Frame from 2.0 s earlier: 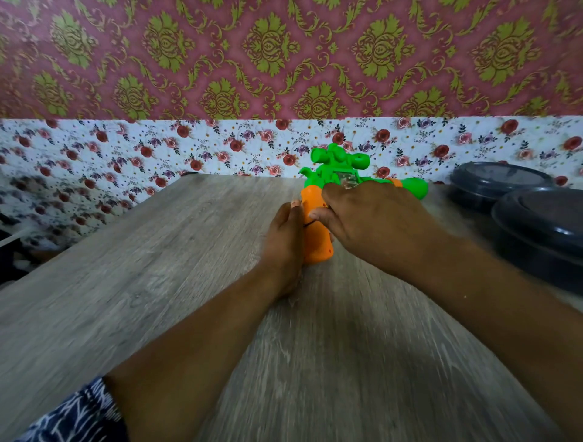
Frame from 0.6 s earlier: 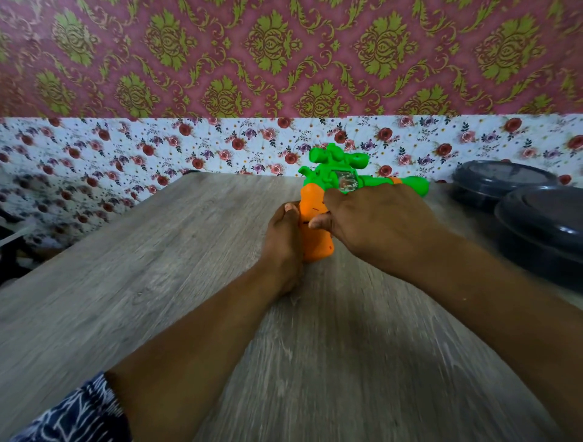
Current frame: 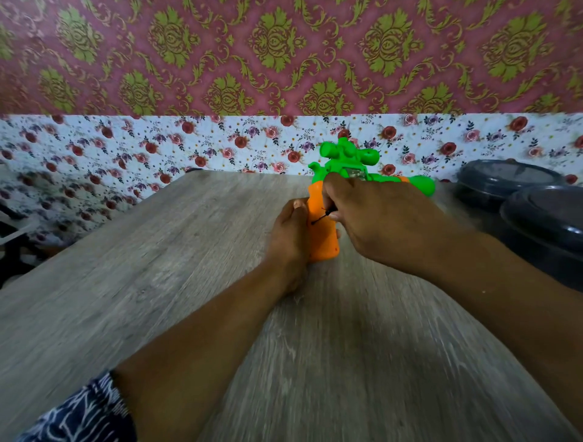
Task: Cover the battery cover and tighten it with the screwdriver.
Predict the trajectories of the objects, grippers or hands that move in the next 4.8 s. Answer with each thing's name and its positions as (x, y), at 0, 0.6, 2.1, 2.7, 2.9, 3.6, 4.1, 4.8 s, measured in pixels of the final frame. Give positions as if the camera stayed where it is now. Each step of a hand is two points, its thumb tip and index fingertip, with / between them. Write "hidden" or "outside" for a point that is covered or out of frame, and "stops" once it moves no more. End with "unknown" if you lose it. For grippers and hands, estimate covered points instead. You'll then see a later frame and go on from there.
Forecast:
green and orange toy gun: (344, 173) (347, 179) (353, 181) (350, 180) (348, 180) (356, 180) stops
small black screwdriver: (326, 215) (320, 224) (334, 229) (329, 223) (324, 225) (325, 228) (329, 228) hidden
left hand: (300, 202)/(324, 206) (303, 202)/(322, 208) (314, 198)/(328, 204) (305, 200)/(325, 206) (307, 201)/(326, 203) (321, 201)/(332, 206) (314, 203)/(327, 205) (321, 203)/(329, 208)
right hand: (331, 205)/(325, 180) (314, 207)/(341, 213) (340, 226)/(350, 231) (355, 222)/(340, 217) (348, 230)/(345, 232) (336, 228)/(339, 217) (340, 223)/(338, 211) (328, 220)/(358, 224)

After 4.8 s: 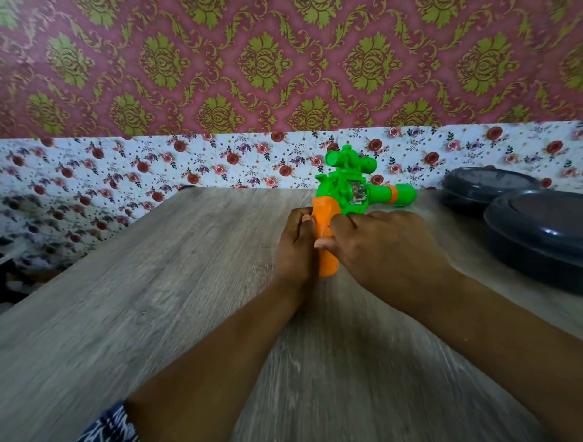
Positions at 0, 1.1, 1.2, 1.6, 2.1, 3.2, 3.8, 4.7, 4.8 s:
small black screwdriver: hidden (325, 239) (318, 240) (319, 239) (320, 241) (351, 253) (341, 246) (338, 242) (335, 246)
left hand: (316, 217)/(324, 221) (307, 217)/(321, 222) (304, 218)/(320, 222) (307, 211)/(322, 218) (310, 215)/(325, 217) (316, 213)/(325, 218) (322, 213)/(329, 212) (313, 218)/(328, 220) (322, 215)/(331, 223)
right hand: (324, 233)/(353, 236) (333, 237)/(334, 230) (336, 241)/(333, 233) (323, 232)/(355, 246) (334, 238)/(348, 247) (351, 241)/(353, 259) (359, 250)/(363, 249) (371, 244)/(360, 246) (360, 258)/(361, 253)

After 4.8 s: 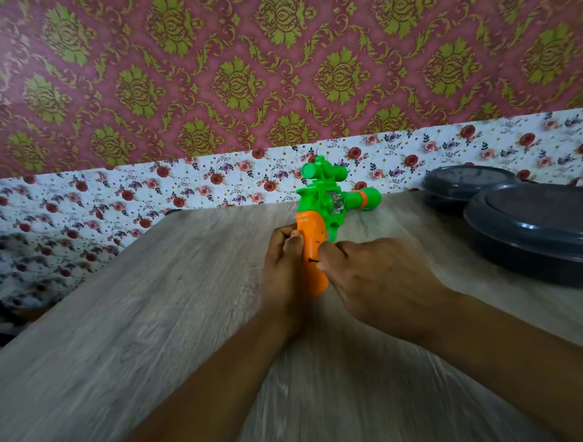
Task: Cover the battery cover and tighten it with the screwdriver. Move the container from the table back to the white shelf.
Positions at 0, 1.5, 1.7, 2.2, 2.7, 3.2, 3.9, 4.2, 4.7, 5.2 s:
green and orange toy gun: (327, 203) (335, 205) (329, 204) (329, 206) (296, 230) (289, 238) stops
small black screwdriver: (315, 261) (364, 256) (367, 239) (318, 274) (305, 287) (304, 291) (415, 262) (397, 263) (426, 244) (434, 255)
left hand: (302, 230)/(311, 237) (302, 232)/(317, 227) (296, 230)/(309, 225) (305, 227)/(308, 231) (279, 246)/(278, 263) (280, 254)/(262, 274) (394, 308)/(373, 271) (393, 307)/(376, 277) (388, 311)/(373, 300) (415, 362)/(376, 321)
right hand: (341, 270)/(341, 265) (353, 235)/(359, 262) (367, 234)/(365, 245) (321, 267)/(321, 282) (305, 284)/(313, 290) (302, 288)/(309, 292) (400, 257)/(401, 269) (397, 256)/(397, 270) (431, 245)/(421, 257) (431, 258)/(423, 269)

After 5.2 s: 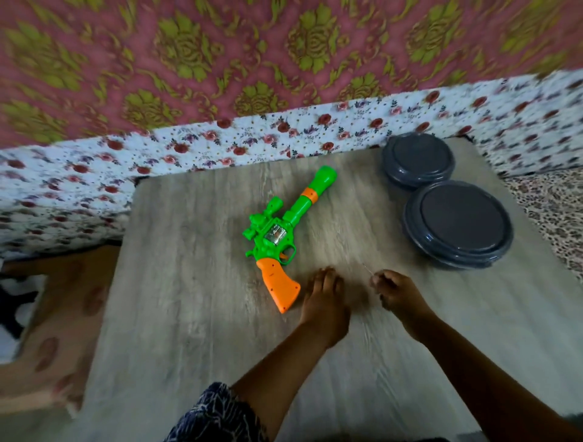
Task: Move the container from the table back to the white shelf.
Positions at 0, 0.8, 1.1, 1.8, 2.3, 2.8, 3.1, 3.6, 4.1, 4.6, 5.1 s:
small black screwdriver: (375, 276) (520, 222) (515, 220) (497, 247) (430, 247) (383, 225) (308, 239) (42, 361) outside outside outside
small round grey lidded container: (418, 159) (418, 159) (415, 159) (347, 160) (261, 200) (179, 242) (74, 277) outside outside outside outside
large round grey lidded container: (458, 223) (453, 224) (454, 223) (421, 247) (361, 259) (320, 235) (243, 247) outside outside outside outside
left hand: (356, 337)/(337, 304) (402, 185)/(372, 188) (408, 167)/(383, 185) (331, 184)/(337, 189) (247, 232)/(251, 238) (166, 278)/(169, 281) (62, 317)/(67, 315) outside outside outside outside
right hand: (373, 277)/(367, 287) (496, 215)/(504, 225) (495, 209)/(504, 231) (467, 242)/(462, 258) (401, 247)/(400, 255) (354, 227)/(360, 233) (276, 246)/(283, 251) (10, 361)/(7, 367) outside outside outside

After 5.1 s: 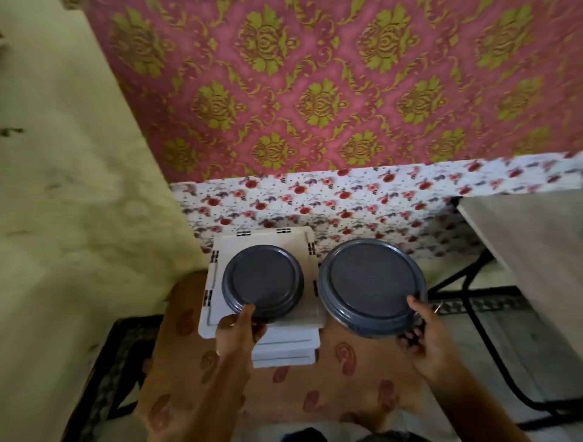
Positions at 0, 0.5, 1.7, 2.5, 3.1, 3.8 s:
small black screwdriver: (436, 310) (450, 389) (311, 382) (335, 356) (294, 352) (220, 272)
small round grey lidded container: (262, 283) (274, 264) stops
large round grey lidded container: (372, 286) (380, 333) (265, 359) (264, 343) stops
left hand: (253, 304)/(255, 318) (268, 285)/(266, 297) (247, 376)/(248, 377) (243, 349)/(255, 351) (201, 355)/(207, 348) (222, 326)/(207, 292)
right hand: (405, 298)/(403, 308) (417, 363)/(412, 368) (303, 384)/(293, 387) (316, 352)/(316, 348) (287, 356)/(285, 355) (221, 276)/(223, 276)

